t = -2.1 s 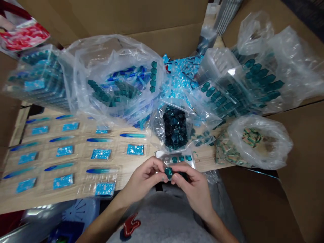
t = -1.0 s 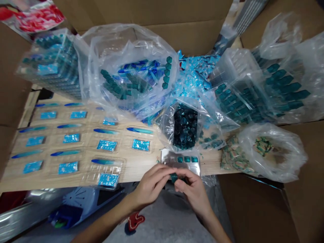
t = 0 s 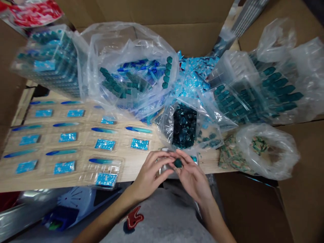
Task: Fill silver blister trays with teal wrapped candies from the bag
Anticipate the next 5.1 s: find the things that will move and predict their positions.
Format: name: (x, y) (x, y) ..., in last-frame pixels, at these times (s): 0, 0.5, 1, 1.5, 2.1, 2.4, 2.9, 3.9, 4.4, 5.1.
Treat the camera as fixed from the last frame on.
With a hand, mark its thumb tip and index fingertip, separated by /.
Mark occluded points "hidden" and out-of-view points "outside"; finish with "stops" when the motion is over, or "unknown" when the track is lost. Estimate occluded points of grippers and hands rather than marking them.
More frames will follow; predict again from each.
clear blister tray: (182, 163) (182, 163) (182, 163) (182, 163) (179, 164) (188, 169) (277, 138) hidden hidden hidden
teal wrapped candy: (172, 159) (172, 159) (172, 159) (172, 159) (171, 159) (184, 164) (266, 114) hidden hidden hidden
teal wrapped candy: (178, 163) (174, 167) (164, 159) (166, 159) (164, 159) (186, 146) (260, 100) hidden hidden hidden
left hand: (170, 169)/(175, 162) (172, 171)/(173, 166) (164, 163)/(166, 158) (174, 173)/(176, 170) (177, 175)/(180, 178) (184, 179)/(188, 186) (181, 136)/(187, 135) (198, 125)/(199, 119) (200, 125)/(201, 119) (198, 127)/(204, 132)
right hand: (183, 164)/(176, 152) (178, 170)/(175, 168) (199, 166)/(196, 164) (215, 168)/(212, 164) (205, 174)/(199, 170) (212, 187)/(204, 182) outside (199, 129)/(191, 122) (205, 130)/(200, 121) (201, 120)/(196, 120)

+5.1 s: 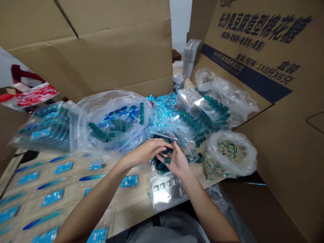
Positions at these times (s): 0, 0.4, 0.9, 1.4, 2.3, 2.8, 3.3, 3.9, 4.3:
teal wrapped candy: hidden hidden hidden hidden hidden hidden (154, 151) (149, 157) (156, 186)
left hand: (166, 147)/(174, 149) (162, 143)/(170, 137) (162, 147)/(164, 144) (160, 145)/(159, 146) (156, 151)/(155, 149) (155, 157)/(155, 152) (152, 153)/(153, 155) (143, 162)/(146, 156) (156, 190)/(158, 186)
right hand: (172, 140)/(166, 141) (164, 140)/(163, 142) (163, 143)/(163, 144) (162, 143)/(161, 145) (158, 147)/(156, 144) (155, 152)/(156, 153) (154, 155)/(152, 150) (157, 154)/(154, 151) (161, 151)/(159, 149)

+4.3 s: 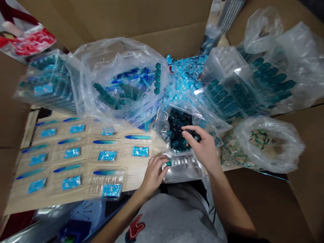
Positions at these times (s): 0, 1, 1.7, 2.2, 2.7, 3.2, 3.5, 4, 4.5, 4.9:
handful of teal candies: (192, 137) (190, 134) (187, 135) (196, 134) (200, 147) (199, 159) (198, 166) (197, 181) (200, 173) (198, 185)
teal wrapped candy: hidden hidden hidden hidden (196, 141) (184, 152) (178, 160) (186, 167) (184, 174) (175, 180)
left hand: (169, 167)/(170, 164) (169, 169)/(171, 168) (165, 155)/(171, 151) (178, 128)/(184, 123) (183, 146)/(192, 144) (179, 158)/(177, 156) (174, 163)/(175, 163) (174, 180)/(177, 180) (164, 164)/(169, 168) (171, 170)/(177, 169)
right hand: (183, 131)/(180, 129) (190, 128)/(187, 121) (190, 126)/(183, 122) (193, 132)/(189, 122) (189, 143)/(191, 139) (181, 157)/(179, 147) (180, 163)/(178, 151) (194, 165)/(177, 161) (188, 174)/(182, 158) (179, 183)/(176, 170)

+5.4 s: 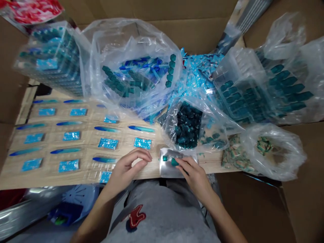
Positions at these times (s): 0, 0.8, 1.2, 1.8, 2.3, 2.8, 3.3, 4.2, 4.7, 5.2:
handful of teal candies: (202, 183) (190, 183) (200, 173) (198, 175) (197, 177) (198, 177) hidden hidden hidden hidden
teal wrapped candy: hidden (184, 170) (188, 174) (186, 171) (182, 169) (184, 174) (181, 160) stops
left hand: (147, 158)/(150, 163) (183, 173)/(190, 166) (187, 178)/(187, 171) (183, 176)/(189, 169) (174, 169)/(184, 165) (176, 171)/(187, 172) (158, 160)/(163, 159) (177, 171)/(185, 171) (174, 174)/(180, 174) (181, 182)/(183, 176)
right hand: (179, 165)/(172, 160) (192, 158)/(173, 150) (189, 171)/(186, 163) (188, 174)/(183, 166) (187, 172)/(181, 164) (184, 176)/(182, 168) (185, 163)/(180, 161) (186, 176)/(183, 157) (184, 174)/(184, 166) (183, 178)/(179, 169)

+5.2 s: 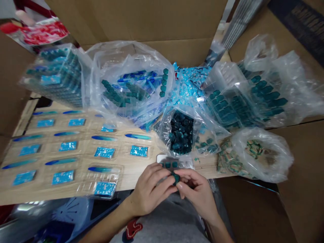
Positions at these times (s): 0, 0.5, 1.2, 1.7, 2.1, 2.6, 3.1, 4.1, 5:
teal wrapped candy: (175, 178) (173, 180) (174, 182) (172, 183) (176, 174) (174, 177) (184, 166) hidden (182, 164)
teal wrapped candy: hidden hidden hidden (186, 188) (187, 186) hidden hidden (177, 172) (190, 164)
left hand: (172, 185)/(175, 180) (170, 185)/(173, 182) (169, 186)/(177, 181) (169, 179)/(174, 178) (170, 175)/(173, 176) (166, 174)/(172, 173) (164, 175)/(169, 175) (173, 174)/(177, 169) (174, 183)/(175, 182)
right hand: (175, 181)/(172, 174) (174, 182)/(173, 175) (174, 184)/(171, 179) (170, 187)/(170, 178) (180, 178)/(174, 168) (176, 182)/(172, 172) (186, 171)/(181, 166) (186, 169)/(179, 157) (192, 170)/(189, 166)

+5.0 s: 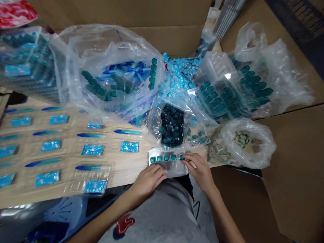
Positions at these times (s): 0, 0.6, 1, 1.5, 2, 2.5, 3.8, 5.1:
clear blister tray: (168, 163) (168, 163) (168, 163) (167, 163) (169, 165) (237, 156) hidden hidden
teal wrapped candy: (153, 159) (153, 159) (153, 159) (153, 159) (153, 160) (219, 133) hidden hidden
teal wrapped candy: (159, 159) (159, 159) (159, 159) (160, 159) (160, 160) (230, 141) hidden hidden
teal wrapped candy: (167, 158) (167, 158) (167, 158) (167, 158) (168, 160) (243, 149) hidden hidden
teal wrapped candy: (173, 157) (173, 157) (173, 157) (174, 158) (176, 161) (257, 157) hidden hidden
teal wrapped candy: (182, 157) (180, 158) (181, 157) (181, 157) (184, 161) (268, 164) hidden hidden
left hand: (166, 176)/(167, 175) (162, 172)/(167, 175) (172, 177)/(170, 179) (172, 175)/(173, 176) (174, 184)/(172, 185) (139, 169)/(148, 172) (178, 121)/(184, 119) (169, 152)/(171, 147)
right hand: (184, 162)/(180, 159) (180, 159)/(176, 157) (194, 169)/(191, 164) (184, 176)/(183, 158) (193, 171)/(190, 155) (260, 164)/(259, 152) (197, 153)/(191, 147) (171, 152)/(170, 146)

